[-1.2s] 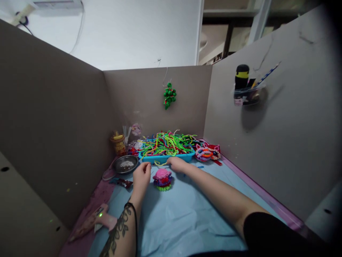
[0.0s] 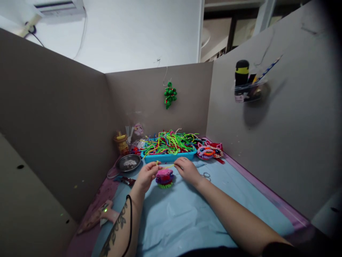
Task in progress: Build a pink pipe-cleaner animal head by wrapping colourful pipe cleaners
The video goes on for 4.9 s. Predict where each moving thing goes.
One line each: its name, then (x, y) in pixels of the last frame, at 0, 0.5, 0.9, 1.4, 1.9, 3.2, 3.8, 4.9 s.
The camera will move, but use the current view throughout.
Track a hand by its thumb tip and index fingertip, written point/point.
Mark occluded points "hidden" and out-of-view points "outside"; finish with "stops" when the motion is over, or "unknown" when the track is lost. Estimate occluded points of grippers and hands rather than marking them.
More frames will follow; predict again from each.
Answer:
yellow pipe cleaner: (166, 165) (174, 160) (171, 159) (171, 160) (171, 171) (165, 161) (151, 164) (153, 164)
left hand: (160, 166)/(161, 163) (169, 172)/(171, 167) (164, 170)/(166, 167) (167, 172)/(170, 171) (170, 174)/(172, 173) (166, 171)/(169, 171) (165, 170)/(165, 173) (166, 170)/(168, 173)
right hand: (175, 166)/(172, 165) (173, 168)/(170, 170) (182, 159)/(180, 158) (170, 169)/(169, 172) (173, 170)/(171, 172) (173, 170)/(175, 171) (173, 169)/(174, 169) (177, 164)/(179, 164)

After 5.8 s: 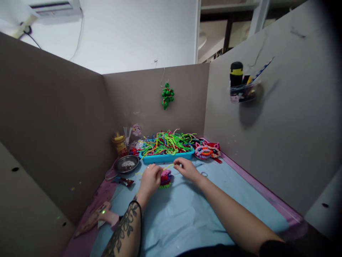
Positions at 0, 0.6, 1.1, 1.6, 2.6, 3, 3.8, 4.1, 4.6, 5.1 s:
yellow pipe cleaner: (165, 167) (165, 164) (165, 163) (168, 166) (170, 168) (170, 169) (170, 166) (168, 165) (170, 167) (171, 172)
thin translucent white stick: hidden (178, 173) (172, 163) (169, 159) (169, 161) (168, 162) (176, 156) (173, 158) (171, 159) (167, 162)
left hand: (161, 171)/(163, 174) (159, 170)/(162, 172) (160, 170)/(162, 171) (164, 171)/(167, 173) (167, 173)/(170, 175) (168, 173)/(170, 176) (166, 173)/(168, 176) (165, 171)/(167, 174) (167, 173)/(169, 175) (171, 179)/(172, 180)
right hand: (176, 164)/(174, 164) (183, 170)/(183, 170) (177, 162)/(175, 162) (175, 163)/(171, 161) (173, 165)/(172, 164) (173, 164)/(172, 163) (177, 160)/(174, 162) (176, 164)/(173, 159) (175, 164)/(172, 160) (176, 165)/(170, 161)

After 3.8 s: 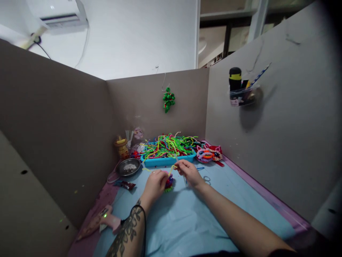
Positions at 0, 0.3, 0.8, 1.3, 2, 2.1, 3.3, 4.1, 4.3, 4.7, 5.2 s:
yellow pipe cleaner: (171, 170) (170, 168) (171, 170) (173, 175) (170, 185) (170, 184) (168, 179) (171, 175) stops
thin translucent white stick: (177, 160) (175, 162) (172, 162) (168, 165) (165, 172) (165, 172) hidden hidden hidden (168, 171) (167, 174)
left hand: (168, 176)/(170, 180) (166, 175)/(168, 178) (169, 176)/(171, 179) (172, 182)/(174, 184) (170, 175)/(170, 183) (170, 174)/(169, 184) (169, 173)/(169, 175) (171, 175)/(171, 177) stops
right hand: (178, 163)/(175, 165) (177, 167)/(175, 163) (177, 167)/(173, 163) (178, 169)/(172, 165) (173, 177)/(166, 173) (173, 176)/(166, 173) (170, 174)/(171, 175) (172, 172)/(172, 175) (173, 173)/(171, 173) (173, 172)/(169, 171) (172, 173)/(171, 174)

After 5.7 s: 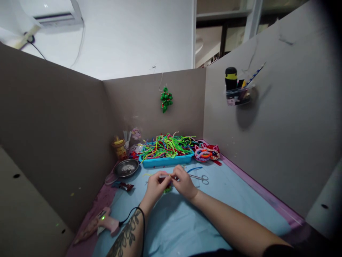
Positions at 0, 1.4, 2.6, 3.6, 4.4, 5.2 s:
thin translucent white stick: (165, 177) (175, 175) (166, 177) stops

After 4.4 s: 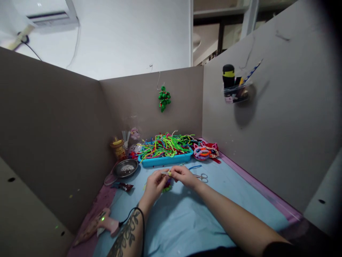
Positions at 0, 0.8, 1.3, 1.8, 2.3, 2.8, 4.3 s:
right hand: (171, 172)/(173, 178) (171, 174)/(174, 176) (173, 175)/(173, 179) (169, 175)/(166, 174) (170, 169)/(171, 174) stops

